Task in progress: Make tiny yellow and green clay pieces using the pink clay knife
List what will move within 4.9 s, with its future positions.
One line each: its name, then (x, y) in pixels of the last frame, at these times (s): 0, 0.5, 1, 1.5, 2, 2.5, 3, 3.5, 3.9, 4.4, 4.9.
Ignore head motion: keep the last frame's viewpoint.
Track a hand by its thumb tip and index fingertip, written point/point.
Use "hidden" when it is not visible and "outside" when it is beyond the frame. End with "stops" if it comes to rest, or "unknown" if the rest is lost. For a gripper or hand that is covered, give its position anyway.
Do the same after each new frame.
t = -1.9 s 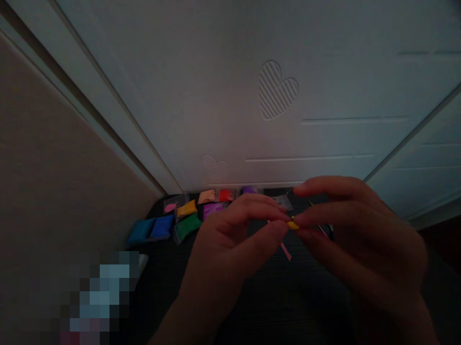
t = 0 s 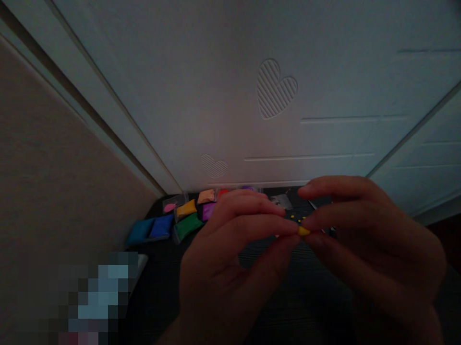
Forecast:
small yellow clay piece: (303, 231) (303, 231) (296, 228) (298, 227) (299, 231) (296, 232) (295, 234) (290, 232) (287, 231) (296, 231) (299, 229)
left hand: (285, 243)/(299, 234) (286, 235)/(296, 226) (292, 232)/(300, 226) (290, 238)/(296, 224) (291, 236)/(298, 226) (290, 236)/(297, 229) (294, 239)/(301, 232) (290, 237)/(297, 230) (291, 237)/(297, 230) (289, 234)/(296, 227) (287, 241)/(301, 228)
right hand: (312, 240)/(309, 230) (313, 242)/(308, 230) (315, 241)/(309, 218) (309, 241)/(307, 223) (311, 241)/(308, 231) (311, 241)/(306, 232) (310, 241)/(306, 232) (308, 241)/(301, 231) (303, 246)/(296, 234) (308, 242)/(304, 229) (307, 241)/(308, 227)

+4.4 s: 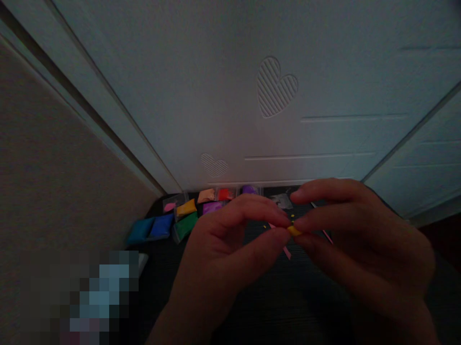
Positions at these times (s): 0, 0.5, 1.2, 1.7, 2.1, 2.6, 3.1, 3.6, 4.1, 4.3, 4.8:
small yellow clay piece: (293, 231) (296, 229) (296, 228) (298, 229) (296, 227) (259, 214) (254, 196) (294, 215) (302, 207) (270, 212) hidden
left hand: (286, 234)/(293, 227) (285, 240)/(298, 228) (282, 238)/(299, 231) (283, 243)/(299, 232) (280, 237)/(292, 228) (254, 219)/(259, 213) (251, 199)/(258, 201) (285, 217)/(295, 215) (232, 185)/(241, 185) (165, 174)/(167, 174) (125, 176)/(128, 173)
right hand: (305, 242)/(300, 229) (305, 241)/(304, 227) (305, 241)/(300, 227) (302, 239)/(300, 227) (307, 239)/(306, 220) (311, 233)/(307, 217) (311, 228)/(306, 211) (307, 235)/(297, 208) (306, 217)/(301, 204) (276, 219)/(270, 211) (259, 258)/(253, 253)

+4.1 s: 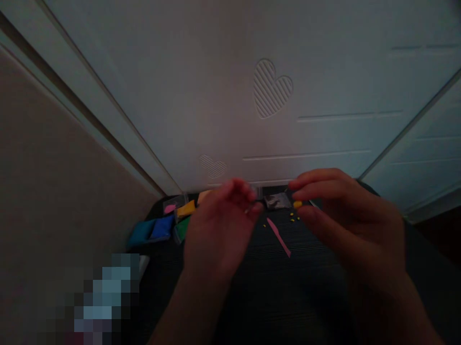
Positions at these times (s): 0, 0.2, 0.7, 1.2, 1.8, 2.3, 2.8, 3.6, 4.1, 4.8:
small yellow clay piece: (297, 204) (268, 210) hidden hidden (259, 254) stops
bag of green clay: (182, 229) (182, 229) (182, 229) (182, 229) (196, 229) (209, 225) (238, 234) (249, 236) (249, 237) (253, 238)
left hand: (230, 185)/(239, 184) (164, 176)/(166, 175) (126, 178)/(128, 176) (122, 183)/(128, 179) (204, 213)/(198, 199) (215, 233)/(206, 215) (232, 231)/(240, 222) (249, 241)/(244, 229) (250, 242)/(247, 229) (252, 244)/(251, 232)
right hand: (301, 214)/(296, 200) (274, 217)/(268, 210) (259, 257)/(254, 252) (261, 256)/(256, 253) (272, 245)/(265, 240) (278, 237)/(271, 232) (263, 252)/(256, 240) (265, 251)/(263, 251) (263, 250)/(264, 252) (273, 243)/(267, 251)

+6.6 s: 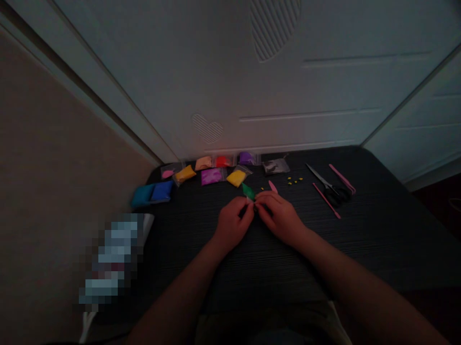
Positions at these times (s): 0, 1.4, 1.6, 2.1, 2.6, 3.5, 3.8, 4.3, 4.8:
bag of green clay: (249, 194) (254, 204) (254, 204) (250, 200) (242, 198) (227, 193) (228, 194) (227, 193) (232, 196)
left hand: (253, 207)/(255, 210) (256, 212)/(257, 194) (256, 213)/(258, 194) (254, 210)/(249, 189) unknown
right hand: (260, 208)/(253, 206) (263, 207)/(257, 204) (262, 206)/(258, 206) (276, 191)/(272, 190) (273, 192)/(273, 193) (277, 187)/(274, 187) (283, 184)/(283, 190) (285, 184)/(287, 191) (272, 192)/(269, 192)

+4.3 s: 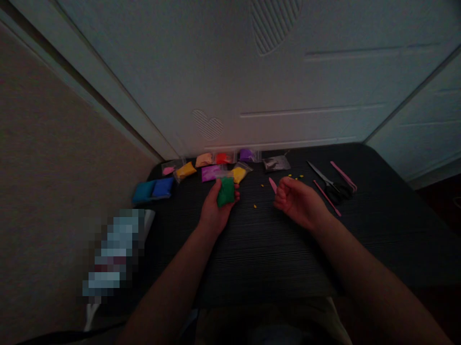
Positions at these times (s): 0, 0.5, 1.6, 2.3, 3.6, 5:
bag of green clay: (226, 190) (231, 193) (231, 194) (231, 194) (232, 194) (249, 211)
left hand: (220, 182)/(231, 181) (228, 184)/(237, 185) (228, 184)/(237, 185) (228, 185)/(238, 185) (228, 184)/(238, 185) (252, 204)/(259, 202)
right hand: (284, 180)/(287, 188) (272, 188)/(269, 188) (267, 195)/(258, 189) (263, 199)/(264, 199) (262, 203)/(262, 202) (262, 204)/(259, 205)

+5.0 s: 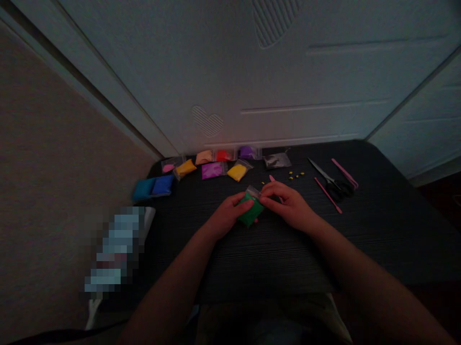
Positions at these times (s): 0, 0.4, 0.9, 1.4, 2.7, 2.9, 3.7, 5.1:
bag of green clay: (250, 208) (251, 212) (252, 208) (248, 198) (250, 196) (246, 192) (231, 182) (231, 181)
left hand: (253, 201)/(260, 199) (250, 213)/(261, 204) (252, 220)/(257, 202) (253, 208)/(251, 189) (253, 206)/(251, 188) (250, 202)/(246, 183) (237, 189)/(227, 174) (237, 188)/(227, 174)
right hand: (263, 202)/(260, 202) (268, 201)/(263, 200) (269, 202)/(263, 204) (263, 201)/(260, 198) (270, 193)/(268, 194) (278, 183)/(272, 183) (265, 200)/(262, 199) (272, 188)/(275, 190)

